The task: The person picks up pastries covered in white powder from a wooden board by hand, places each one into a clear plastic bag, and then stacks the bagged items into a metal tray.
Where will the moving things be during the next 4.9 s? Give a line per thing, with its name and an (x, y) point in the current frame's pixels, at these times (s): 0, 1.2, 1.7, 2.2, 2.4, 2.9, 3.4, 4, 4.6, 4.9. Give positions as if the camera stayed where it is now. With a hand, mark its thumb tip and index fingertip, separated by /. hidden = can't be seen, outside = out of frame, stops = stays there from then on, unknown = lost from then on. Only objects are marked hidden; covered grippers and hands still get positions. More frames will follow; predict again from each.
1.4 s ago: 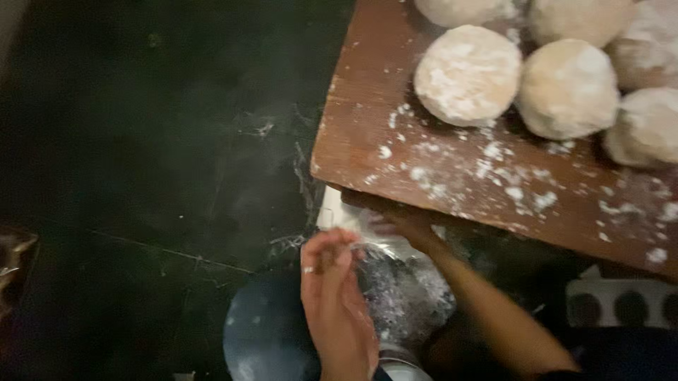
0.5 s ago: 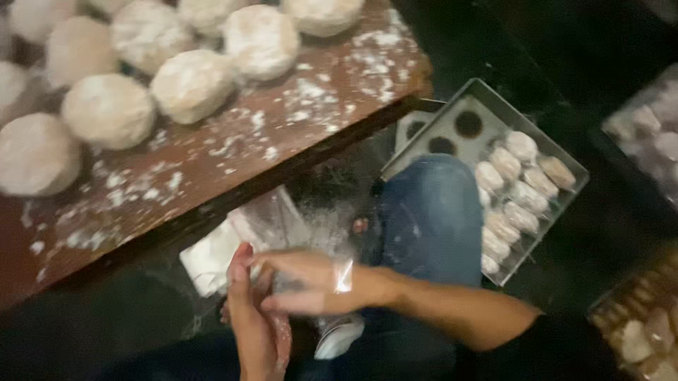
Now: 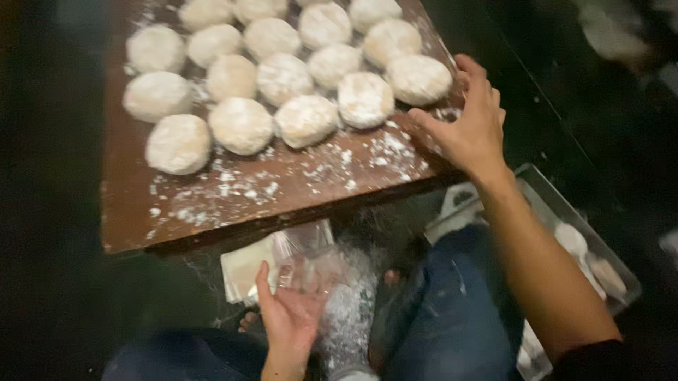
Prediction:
powdered round pastry: (418, 79) (337, 270) (306, 293) (314, 287) (316, 279) (329, 321) (330, 320) (294, 344) (255, 369) outside
clear plastic bag: (312, 273) (298, 282) (304, 298) (314, 292) (318, 284) (325, 304) (328, 305) (315, 318) (252, 347) (217, 367)
left hand: (264, 266)/(291, 260) (248, 293)/(260, 270) (251, 292)/(273, 272) (272, 281)/(323, 263) (276, 298)/(291, 268) (282, 293)/(308, 284) (278, 303)/(299, 283) (307, 321)/(315, 302) (182, 359)/(215, 326) outside/(154, 343)
right hand: (412, 118)/(456, 60) (347, 307)/(340, 226) (327, 327)/(314, 248) (348, 273)/(344, 258) (347, 275)/(343, 269) (360, 294)/(357, 288) (364, 270)/(370, 278) (318, 317)/(299, 286) (367, 248)/(363, 231) (258, 320)/(261, 321)

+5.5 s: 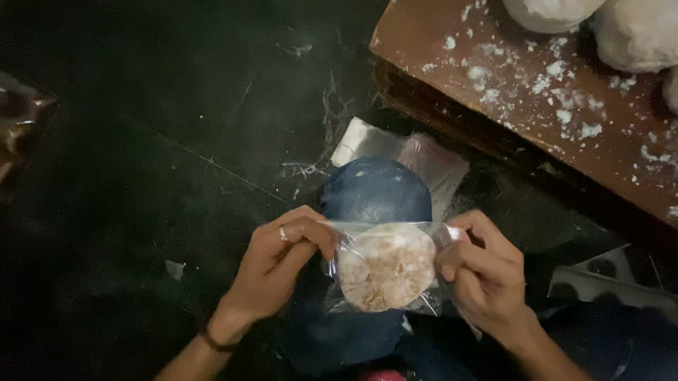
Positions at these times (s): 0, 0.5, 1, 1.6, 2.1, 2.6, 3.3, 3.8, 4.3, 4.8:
powdered round pastry: (386, 267) (500, 275) (657, 323) (559, 298) (559, 298) (559, 298) hidden hidden hidden hidden
clear plastic bag: (386, 267) (508, 277) (657, 323) (559, 298) (559, 298) (559, 298) hidden hidden hidden hidden
clear plastic bag: hidden hidden hidden hidden hidden hidden (475, 267) (372, 303) (576, 329) (624, 335)
left hand: (320, 239)/(328, 255) (477, 302)/(454, 233) (552, 279)/(560, 240) (448, 231)/(456, 215) (402, 164)/(397, 152) (359, 166)/(353, 162) (435, 284)/(456, 233) (360, 300)/(353, 251) (494, 273)/(503, 258) (569, 273)/(598, 272)
right hand: (457, 243)/(445, 262) (534, 360)/(529, 339) (654, 335)/(662, 321) (607, 297)/(602, 290) (426, 207)/(426, 209) (376, 197)/(382, 194) (521, 285)/(514, 276) (375, 303)/(396, 281) (640, 329)/(585, 309) (610, 329)/(556, 271)

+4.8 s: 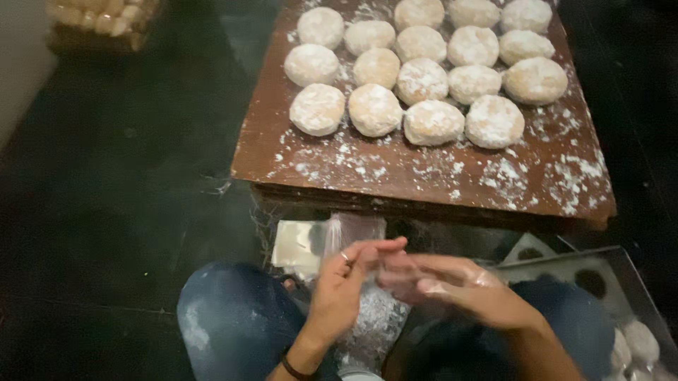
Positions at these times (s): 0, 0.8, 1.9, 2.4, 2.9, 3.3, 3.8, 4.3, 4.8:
powdered round pastry: (494, 122) (494, 122) (472, 200) (404, 265) (471, 204) (466, 159) stops
clear plastic bag: (429, 277) (376, 262) (361, 239) (377, 238) (359, 230) (347, 231) (264, 302) (264, 301) (280, 321)
left hand: (369, 249)/(395, 244) (340, 238)/(344, 231) (308, 230)/(320, 232) (321, 238)/(327, 217) (327, 237)/(324, 228) (319, 255)/(326, 236) (244, 337)/(242, 323) (235, 335)/(238, 325) (230, 324)/(241, 313)
right hand: (424, 278)/(399, 256) (399, 286)/(382, 259) (473, 237)/(517, 154) (416, 300)/(424, 215) (463, 242)/(494, 167) (435, 194)/(464, 145) (283, 313)/(292, 272) (283, 312)/(294, 299) (325, 288)/(339, 290)

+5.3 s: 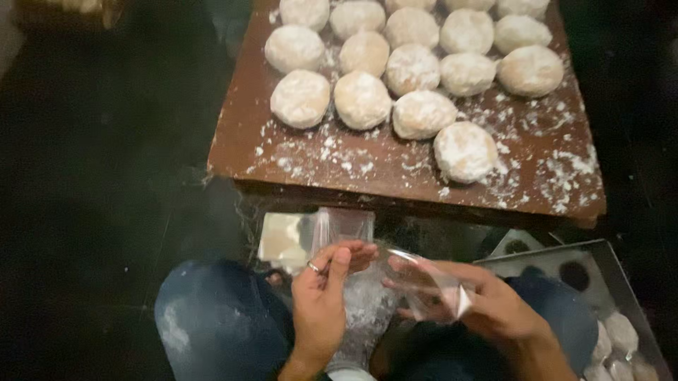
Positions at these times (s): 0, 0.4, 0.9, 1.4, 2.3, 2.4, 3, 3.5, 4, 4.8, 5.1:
powdered round pastry: (465, 151) (465, 151) (465, 151) (465, 151) (415, 256) (386, 250) (380, 256) (384, 271) (389, 301) (374, 318) (368, 325)
clear plastic bag: (422, 284) (423, 291) (372, 261) (353, 235) (357, 248) (371, 251) (387, 257) (384, 272) (393, 278) (375, 300) (381, 310)
left hand: (345, 252)/(364, 245) (341, 260)/(359, 253) (351, 234)/(355, 224) (303, 226)/(332, 230) (307, 243)/(329, 234) (313, 237)/(336, 229) (341, 253)/(356, 235) (366, 269)/(368, 255) (346, 257)/(374, 239) (372, 305)/(377, 295) (342, 308)/(369, 299)
right hand: (454, 293)/(410, 258) (441, 286)/(392, 275) (397, 304)/(377, 270) (453, 206)/(494, 108) (400, 288)/(431, 209) (395, 289)/(427, 212) (431, 253)/(426, 246) (432, 263)/(428, 260) (448, 255)/(444, 258) (383, 301)/(373, 263) (443, 274)/(450, 254)

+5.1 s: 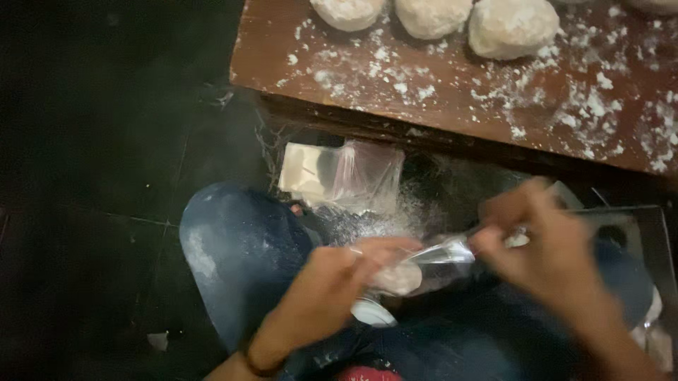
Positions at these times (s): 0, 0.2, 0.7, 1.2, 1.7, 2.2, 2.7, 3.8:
powdered round pastry: (396, 277) (334, 268) (290, 263) (266, 263) (287, 263) outside outside (572, 238)
clear plastic bag: (418, 267) (332, 250) (254, 246) (227, 257) (266, 259) outside outside (580, 237)
left hand: (380, 262)/(408, 254) (283, 219)/(319, 206) (228, 231)/(257, 207) (246, 260)/(252, 266) (259, 273)/(259, 260) (377, 239)/(385, 232) (295, 218)/(301, 221) (313, 208)/(313, 206)
right hand: (489, 233)/(503, 211) (560, 200)/(582, 189) (348, 215)/(349, 215) (343, 236)/(334, 234) (364, 253)/(366, 234) outside outside (550, 246)/(550, 244)

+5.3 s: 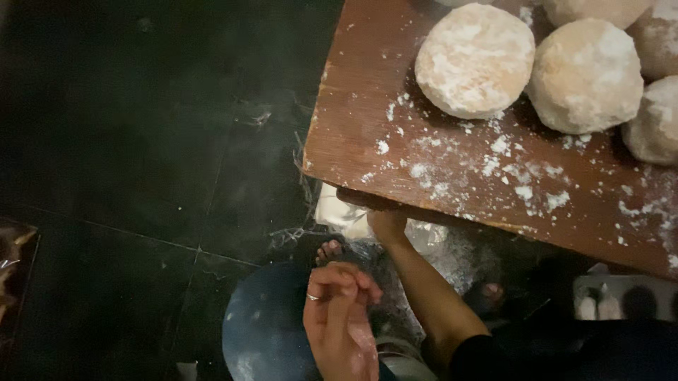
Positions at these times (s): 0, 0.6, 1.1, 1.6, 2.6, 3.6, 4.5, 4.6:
powdered oval pastry: (654, 122) (654, 122) (654, 122) (654, 122) (654, 122) (654, 122) outside outside
clear plastic bag: hidden hidden (435, 367) outside outside outside (456, 275) (471, 294)
left hand: (347, 283)/(345, 283) (356, 290)/(353, 290) outside/(403, 341) outside/(296, 379) outside (478, 380)/(485, 303) (381, 277)/(419, 272) (383, 287)/(418, 278)
right hand: (370, 202)/(374, 194) (373, 206)/(379, 202) (484, 372)/(493, 359) outside/(381, 314) outside outside outside outside

